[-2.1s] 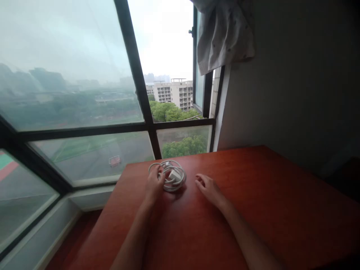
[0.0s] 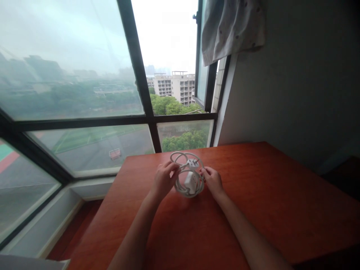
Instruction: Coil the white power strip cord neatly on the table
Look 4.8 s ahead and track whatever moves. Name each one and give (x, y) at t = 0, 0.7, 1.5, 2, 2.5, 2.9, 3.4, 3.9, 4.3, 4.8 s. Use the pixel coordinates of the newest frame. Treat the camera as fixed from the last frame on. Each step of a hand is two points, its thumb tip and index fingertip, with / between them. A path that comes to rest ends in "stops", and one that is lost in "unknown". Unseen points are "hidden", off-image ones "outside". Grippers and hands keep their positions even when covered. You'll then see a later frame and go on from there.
white power strip with cord: (190, 179) (189, 179) (198, 182) (195, 188) stops
left hand: (180, 170)/(181, 171) (175, 167)/(175, 169) (187, 172)/(188, 177) (186, 185)/(189, 179) (186, 178)/(182, 185) (183, 175)/(180, 180) (181, 175)/(177, 179) (180, 175)/(177, 180) (181, 173)/(178, 179) (181, 173)/(180, 178)
right hand: (202, 169)/(199, 172) (201, 169)/(199, 176) (201, 170)/(198, 169) (201, 170)/(200, 173) (202, 169)/(203, 168) (204, 167)/(204, 166) (216, 160)/(213, 161) (226, 157)/(223, 163) (224, 158)/(222, 159) (222, 160)/(220, 162)

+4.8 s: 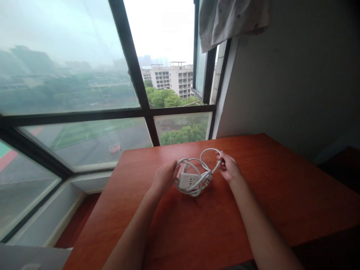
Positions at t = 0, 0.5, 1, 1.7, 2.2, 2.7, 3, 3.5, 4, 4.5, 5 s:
white power strip with cord: (191, 179) (186, 180) (190, 180) (196, 176) (186, 179) (187, 182) (190, 186) (192, 188) (190, 187) (189, 182) (193, 180)
left hand: (179, 166)/(177, 171) (176, 164)/(174, 170) (185, 168)/(186, 159) (199, 179)/(202, 180) (174, 160)/(174, 158) unknown
right hand: (219, 152)/(217, 154) (217, 152)/(215, 157) (213, 159)/(212, 163) (223, 152)/(219, 156) (223, 152)/(220, 158) (213, 162)/(209, 160) (213, 157)/(210, 156) (208, 156)/(205, 157) (202, 165)/(197, 155) (201, 162)/(199, 161) (200, 162)/(200, 162)

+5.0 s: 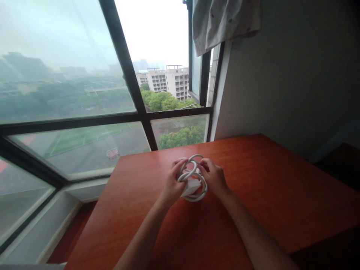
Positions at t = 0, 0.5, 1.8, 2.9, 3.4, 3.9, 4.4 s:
white power strip with cord: (192, 184) (192, 181) (193, 182) (173, 175) (183, 178) (179, 176) (182, 177)
left hand: (187, 179)/(190, 161) (184, 177)/(187, 159) (181, 178)/(187, 158) (164, 165)/(162, 161) (167, 162)/(168, 157) (164, 161)/(165, 164) (176, 168)/(175, 167)
right hand: (199, 166)/(199, 166) (197, 168)/(196, 163) (204, 163)/(203, 166) (214, 161)/(215, 165) (196, 173)/(192, 167) (186, 182)/(183, 168) (191, 179)/(189, 164)

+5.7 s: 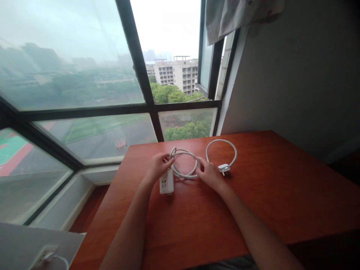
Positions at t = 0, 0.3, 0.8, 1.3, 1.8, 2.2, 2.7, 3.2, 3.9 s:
white power strip with cord: (181, 170) (181, 169) (190, 167) (194, 165) (194, 159) (192, 154) (198, 156) (201, 156) (201, 154)
left hand: (175, 160)/(174, 159) (178, 160)/(178, 161) (190, 161)/(193, 161) (191, 161)/(191, 160) (190, 162)/(187, 164) (170, 157)/(170, 156) (168, 160)/(170, 155) (193, 172)/(195, 167) (182, 156)/(185, 153)
right hand: (199, 169)/(194, 161) (200, 170)/(193, 160) (199, 160)/(196, 164) (202, 157)/(197, 161) (209, 153)/(205, 154) (219, 150)/(216, 150) (220, 149)/(218, 149) (219, 151)/(217, 156) (215, 164)/(209, 159)

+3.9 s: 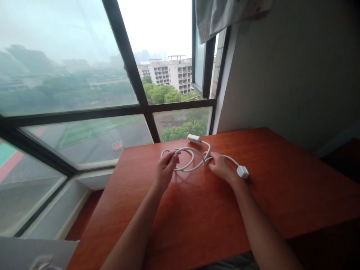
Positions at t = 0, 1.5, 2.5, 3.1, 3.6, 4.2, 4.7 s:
white power strip with cord: (196, 154) (195, 159) (195, 159) (195, 161) (194, 160) (197, 160) (196, 161)
left hand: (177, 157)/(180, 154) (172, 156)/(177, 157) (169, 155)/(172, 154) (164, 152)/(167, 150) (158, 153)/(160, 151) (165, 158)/(163, 156) (171, 156)/(173, 150)
right hand: (211, 163)/(205, 159) (240, 146)/(244, 134) (225, 150)/(225, 141) (214, 167)/(207, 157) (220, 161)/(213, 152) (226, 162)/(218, 154) (223, 162)/(215, 157)

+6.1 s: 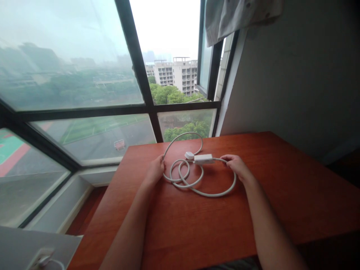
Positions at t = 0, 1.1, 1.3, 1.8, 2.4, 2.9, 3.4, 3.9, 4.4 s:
left hand: (163, 161)/(166, 159) (179, 165)/(178, 163) (179, 166)/(179, 164) (182, 167)/(182, 167) (194, 191)/(196, 193) (197, 175)/(196, 176) (193, 168)/(192, 168) (197, 173)/(198, 173) (195, 166)/(195, 163)
right hand: (226, 164)/(219, 161) (212, 159)/(210, 158) (204, 165)/(202, 162) (227, 155)/(226, 151) (228, 156)/(227, 157) (230, 152)/(231, 160) (222, 159)/(226, 169) (214, 157)/(215, 165) (211, 162)/(211, 169)

